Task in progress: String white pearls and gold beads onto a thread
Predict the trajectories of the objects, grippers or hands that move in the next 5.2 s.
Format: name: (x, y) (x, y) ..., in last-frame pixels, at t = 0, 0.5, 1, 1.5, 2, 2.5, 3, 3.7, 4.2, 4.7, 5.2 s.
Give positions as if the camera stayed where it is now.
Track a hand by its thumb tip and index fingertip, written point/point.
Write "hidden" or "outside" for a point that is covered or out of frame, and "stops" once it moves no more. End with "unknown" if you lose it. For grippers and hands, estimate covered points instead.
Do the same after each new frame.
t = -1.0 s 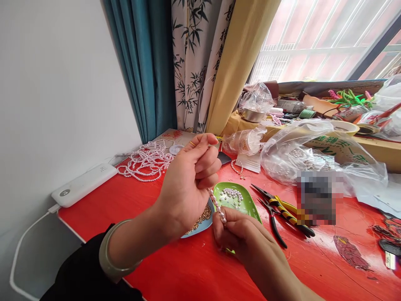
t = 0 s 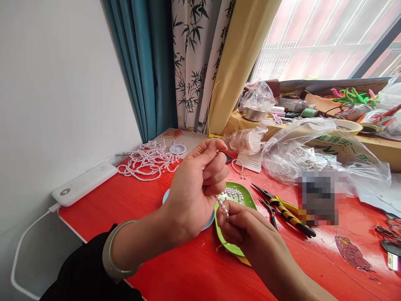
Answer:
pearl and gold bead strand on thread: (224, 209) (228, 216) (227, 209) (231, 210) (233, 207) (234, 198) (236, 198) (241, 190) (243, 193) (245, 196) (252, 234)
left hand: (218, 145)/(223, 149) (224, 150)/(228, 154) (227, 153)/(231, 157) (232, 156)/(235, 160) (230, 161)/(236, 163) (227, 162)/(233, 162) (229, 163)/(236, 164) (233, 163)/(241, 165) (233, 163)/(241, 167) (235, 165)/(243, 169) (238, 165)/(245, 171)
right hand: (226, 219)/(224, 231) (226, 216)/(227, 240) (230, 214)/(228, 231) (229, 213)/(233, 229) (232, 212)/(240, 227) (233, 204)/(240, 221) (237, 206)/(249, 220) (243, 194)/(241, 210) (242, 201)/(239, 206) (244, 196)/(243, 211) (244, 193)/(259, 210)

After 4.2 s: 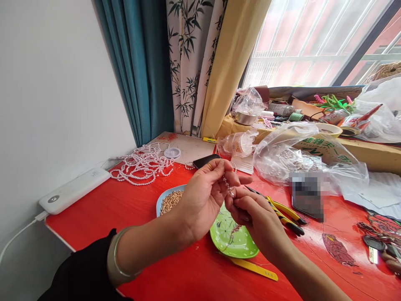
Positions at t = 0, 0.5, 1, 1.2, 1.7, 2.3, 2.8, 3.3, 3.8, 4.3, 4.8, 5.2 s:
pearl and gold bead strand on thread: (232, 194) (235, 197) (241, 233) (242, 233) (241, 231) (243, 231) (245, 228) (245, 228) (226, 207) (241, 223) (262, 225) (249, 234)
left hand: (224, 165)/(230, 169) (226, 167)/(232, 170) (229, 167)/(234, 173) (230, 169)/(235, 174) (230, 169)/(235, 174) (237, 170)/(244, 178) (237, 172)/(247, 180) (236, 172)/(249, 176) (256, 179)/(273, 192) (265, 205)/(281, 214) (222, 198)/(226, 198) (217, 204)/(219, 203)
right hand: (232, 201)/(230, 206) (234, 197)/(233, 211) (234, 194)/(249, 209) (235, 197)/(249, 211) (234, 193)/(248, 208) (235, 195)/(246, 208) (241, 195)/(239, 209) (236, 184)/(239, 208) (269, 171)/(251, 166) (288, 179)/(286, 169) (299, 172)/(306, 166) (286, 178)/(293, 183)

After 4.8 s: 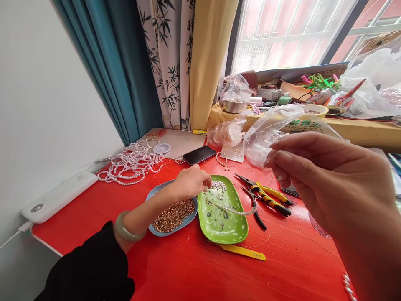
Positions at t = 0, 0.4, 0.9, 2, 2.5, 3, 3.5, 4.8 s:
pearl and gold bead strand on thread: (234, 211) (222, 220) (231, 221) (228, 218) (228, 218) (229, 219) (223, 219) hidden
white pearl: hidden hidden (216, 165) (228, 169) (228, 172) (235, 178) hidden hidden
left hand: (210, 188)/(214, 188) (207, 195)/(209, 193) (219, 168)/(214, 166) (232, 173)/(227, 167) (233, 173)/(234, 169) (236, 179)/(237, 173) (234, 173)/(242, 167) (209, 195)/(211, 193)
right hand: (270, 152)/(275, 146) (258, 161)/(263, 165) (249, 166)/(245, 172) (253, 183)/(249, 196) (254, 183)/(247, 196) (247, 182)/(241, 193) (230, 180)/(234, 182) unknown

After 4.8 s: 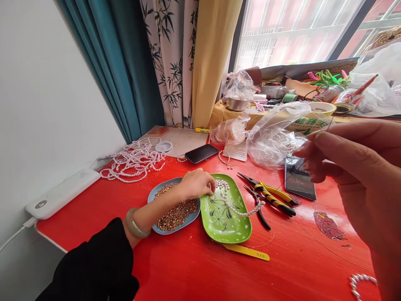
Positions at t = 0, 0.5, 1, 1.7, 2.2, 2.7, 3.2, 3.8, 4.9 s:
pearl and gold bead strand on thread: hidden hidden hidden (224, 246) (224, 244) (224, 242) (224, 240) (219, 238) (217, 237)
left hand: (212, 193)/(214, 192) (184, 214)/(188, 211) (189, 205)/(188, 207) (202, 195)/(201, 195) (205, 193)/(203, 193) (204, 190)/(201, 188) stops

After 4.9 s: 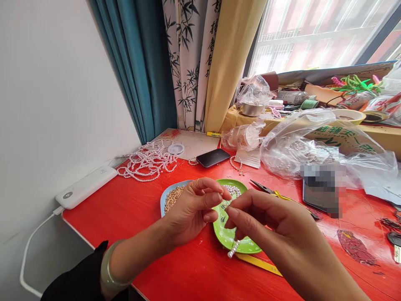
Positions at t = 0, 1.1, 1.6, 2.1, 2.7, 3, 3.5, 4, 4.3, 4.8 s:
pearl and gold bead strand on thread: (235, 245) (260, 229) (248, 232) (233, 241) (233, 241) (233, 242) (233, 242) (238, 235) (247, 226) (242, 226)
white pearl: hidden hidden (226, 187) (225, 195) (224, 195) (225, 197) (229, 201) hidden hidden hidden
left hand: (225, 196)/(218, 192) (226, 190)/(229, 193) (230, 186)/(228, 185) (228, 194)/(226, 191) (226, 196)/(225, 192) (229, 198)/(226, 193) (232, 199)/(229, 198) (238, 186)/(239, 185) (207, 208)/(207, 208) (197, 218)/(197, 220)
right hand: (225, 210)/(227, 228) (272, 190)/(265, 190) (250, 192)/(251, 212) (235, 212)/(238, 230) (234, 209)/(240, 230) (232, 211)/(238, 229) (226, 207)/(225, 216) (235, 205)/(234, 216) (251, 190)/(249, 204) (245, 192)/(243, 203)

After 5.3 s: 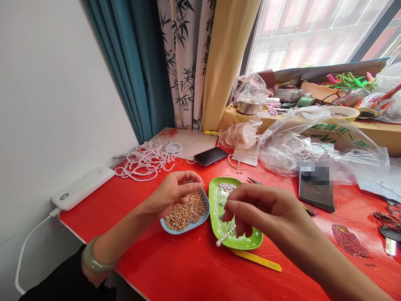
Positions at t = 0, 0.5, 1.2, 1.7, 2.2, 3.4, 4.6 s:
pearl and gold bead strand on thread: (228, 234) (223, 245) (224, 247) (228, 250) (228, 246) (234, 243) (234, 242)
small gold bead: (202, 186) (212, 199) (216, 207) (216, 209) (216, 194) (222, 190) (224, 196)
left hand: (206, 187)/(201, 189) (218, 196)/(211, 201) (218, 205)/(218, 207) (219, 208)/(221, 210) (220, 195)/(222, 189) (226, 188)/(220, 187) (224, 196)/(217, 184)
right hand: (228, 202)/(229, 220) (224, 224)/(230, 243) (227, 226)/(235, 246) (227, 225)/(240, 243) (215, 210)/(222, 228) (227, 212)/(235, 233) (224, 210)/(229, 230)

